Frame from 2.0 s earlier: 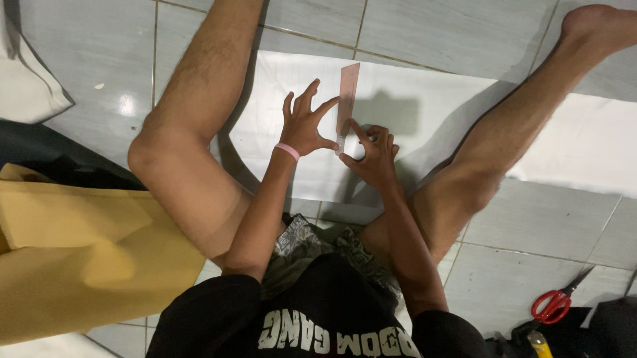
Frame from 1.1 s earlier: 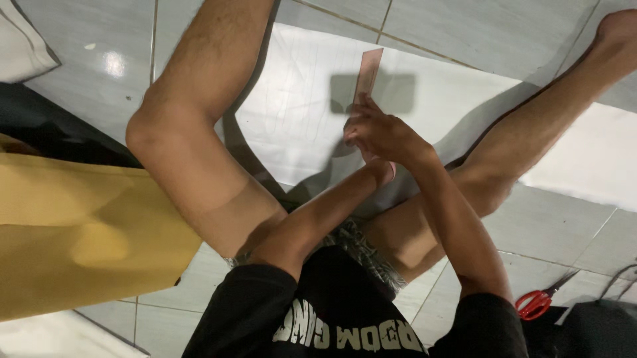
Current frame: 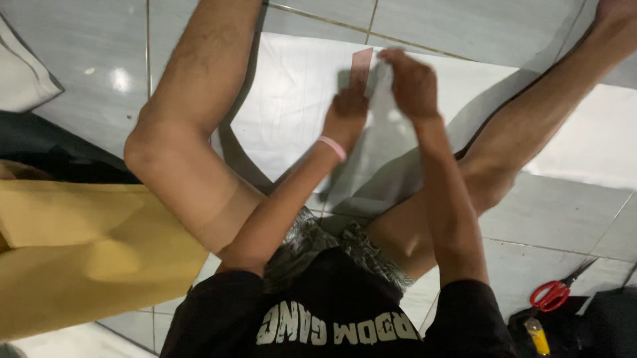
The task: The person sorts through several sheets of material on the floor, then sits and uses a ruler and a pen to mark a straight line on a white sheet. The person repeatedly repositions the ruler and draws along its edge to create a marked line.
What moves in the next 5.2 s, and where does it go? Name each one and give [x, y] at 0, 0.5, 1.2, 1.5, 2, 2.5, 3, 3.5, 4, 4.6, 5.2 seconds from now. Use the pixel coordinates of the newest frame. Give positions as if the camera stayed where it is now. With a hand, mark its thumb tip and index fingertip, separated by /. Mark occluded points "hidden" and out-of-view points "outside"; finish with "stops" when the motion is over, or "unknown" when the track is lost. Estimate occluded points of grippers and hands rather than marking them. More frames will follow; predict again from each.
pink ruler template: [357, 87] [355, 97] [354, 97] [355, 97] [354, 99] [355, 97] [354, 93] [356, 95] [360, 89] [340, 95] [376, 118]
small thin pen: [377, 61] [350, 150] [362, 130] [357, 137] [360, 133] [357, 129] hidden hidden hidden hidden [396, 137]
long white sheet: [413, 131] [413, 131] [413, 131] [413, 131] [413, 131] [413, 131] [413, 131] [413, 131] [413, 131] [413, 131] [444, 141]
left hand: [359, 110]/[359, 105] [344, 140]/[344, 102] [341, 142]/[344, 102] [342, 143]/[341, 115] [339, 143]/[343, 113] [342, 141]/[341, 116] [342, 140]/[352, 111] [344, 141]/[352, 112] [348, 140]/[365, 111] [330, 114]/[330, 94] [364, 123]/[377, 96]
right hand: [395, 65]/[383, 56] [361, 159]/[352, 154] [372, 139]/[366, 131] [375, 142]/[367, 140] [374, 135]/[365, 131] [370, 134]/[361, 129] [320, 198]/[301, 190] [528, 121]/[514, 83] [350, 266]/[331, 245] [467, 206]/[467, 177] [387, 145]/[406, 124]

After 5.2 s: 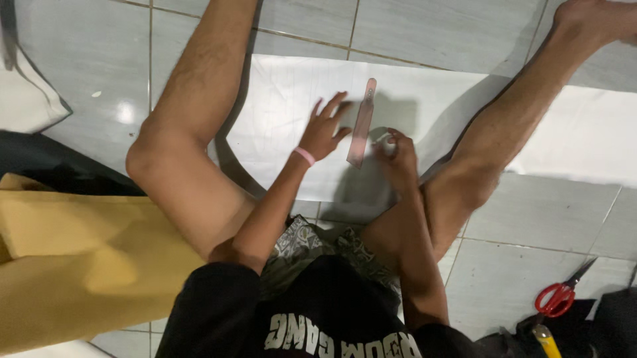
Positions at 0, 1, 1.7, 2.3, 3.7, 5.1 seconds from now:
pink ruler template: [362, 123] [342, 108] stops
small thin pen: [382, 140] [360, 146] [361, 146] [417, 101] [354, 71] [357, 101]
long white sheet: [421, 135] [389, 120] stops
left hand: [351, 129]/[360, 103] [333, 148]/[336, 103] [333, 145]/[338, 110] [341, 136]/[351, 111] [345, 103]/[343, 77] [333, 140]/[340, 108]
right hand: [375, 148]/[391, 127] [342, 159]/[348, 130] [342, 158]/[349, 130] [400, 103]/[410, 88] [367, 81]/[360, 76] [377, 110]/[368, 102]

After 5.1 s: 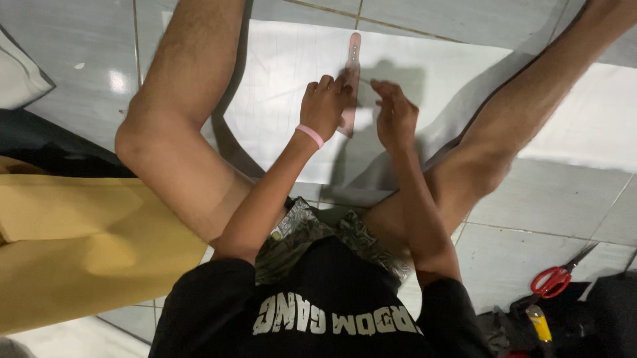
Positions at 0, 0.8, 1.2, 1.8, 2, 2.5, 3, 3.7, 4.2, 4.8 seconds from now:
pink ruler template: [351, 86] [352, 85] [332, 82] [383, 96] [369, 95] [351, 85] [352, 83] stops
small thin pen: [366, 82] [364, 45] [383, 80] [407, 124] [395, 123] [380, 106] [380, 107] [380, 108] hidden hidden
long white sheet: [420, 111] [420, 111] [420, 111] [432, 118] [418, 120] [407, 110] stops
left hand: [338, 123]/[347, 88] [340, 118]/[356, 89] [326, 103]/[322, 84] [350, 126]/[352, 85] [338, 129]/[344, 87] [345, 132]/[341, 86] [341, 131]/[343, 85] [343, 133]/[345, 87] [352, 128]/[362, 104] [344, 128]/[358, 117]
right hand: [387, 93]/[378, 83] [382, 46]/[371, 44] [443, 79]/[430, 74] [367, 148]/[387, 112] [351, 150]/[374, 107] [340, 142]/[359, 92] [344, 142]/[360, 92] [343, 143]/[358, 94] [395, 80]/[387, 66] [353, 106]/[346, 104]

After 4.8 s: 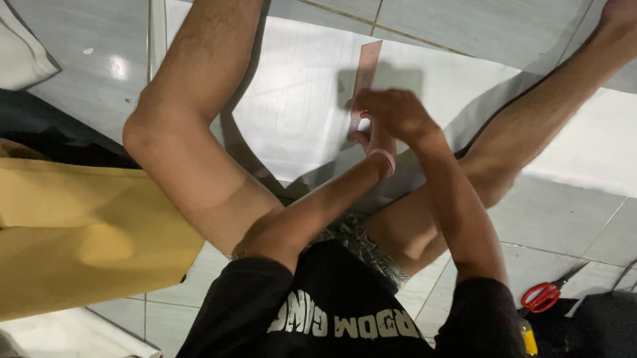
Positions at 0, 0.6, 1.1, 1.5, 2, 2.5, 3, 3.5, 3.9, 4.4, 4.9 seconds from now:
pink ruler template: [363, 87] [364, 83] [363, 88] [362, 88] [361, 87] [364, 85] [363, 88] [384, 124] [382, 106] [360, 92] [359, 89]
small thin pen: hidden [389, 38] [357, 139] [357, 141] [367, 126] [363, 128] [366, 119] [393, 125] [413, 129] [388, 126] [384, 126]
long white sheet: [430, 111] [430, 111] [430, 111] [430, 111] [430, 111] [430, 111] [430, 111] [430, 111] [437, 117] [418, 123] [410, 118]
left hand: [351, 133]/[364, 122] [370, 115]/[370, 99] [350, 135]/[356, 93] [348, 134]/[352, 95] [349, 134]/[352, 102] [349, 135]/[353, 100] [349, 135]/[362, 102] [372, 106]/[379, 108] [356, 114]/[354, 78] [337, 125]/[340, 82] [347, 133]/[352, 88]
right hand: [364, 113]/[356, 110] [402, 32]/[396, 37] [374, 148]/[360, 138] [367, 149]/[360, 143] [380, 134]/[371, 129] [377, 134]/[371, 128] [389, 132]/[378, 123] [465, 123]/[454, 117] [372, 159]/[394, 120] [349, 144]/[366, 115] [348, 141]/[364, 112]

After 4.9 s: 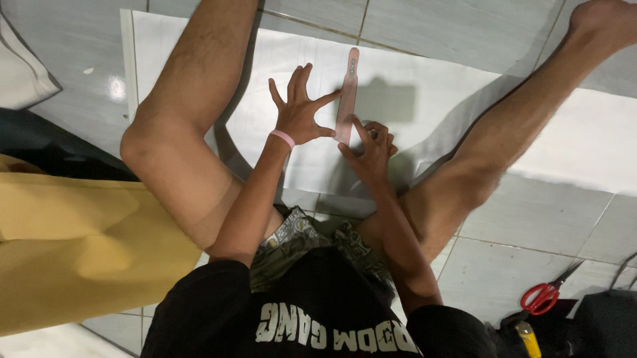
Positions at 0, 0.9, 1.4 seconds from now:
left hand: [337, 140]/[340, 97] [337, 140]/[340, 104] [347, 128]/[356, 102]
right hand: [339, 148]/[353, 120] [340, 148]/[353, 119] [400, 105]/[406, 97]

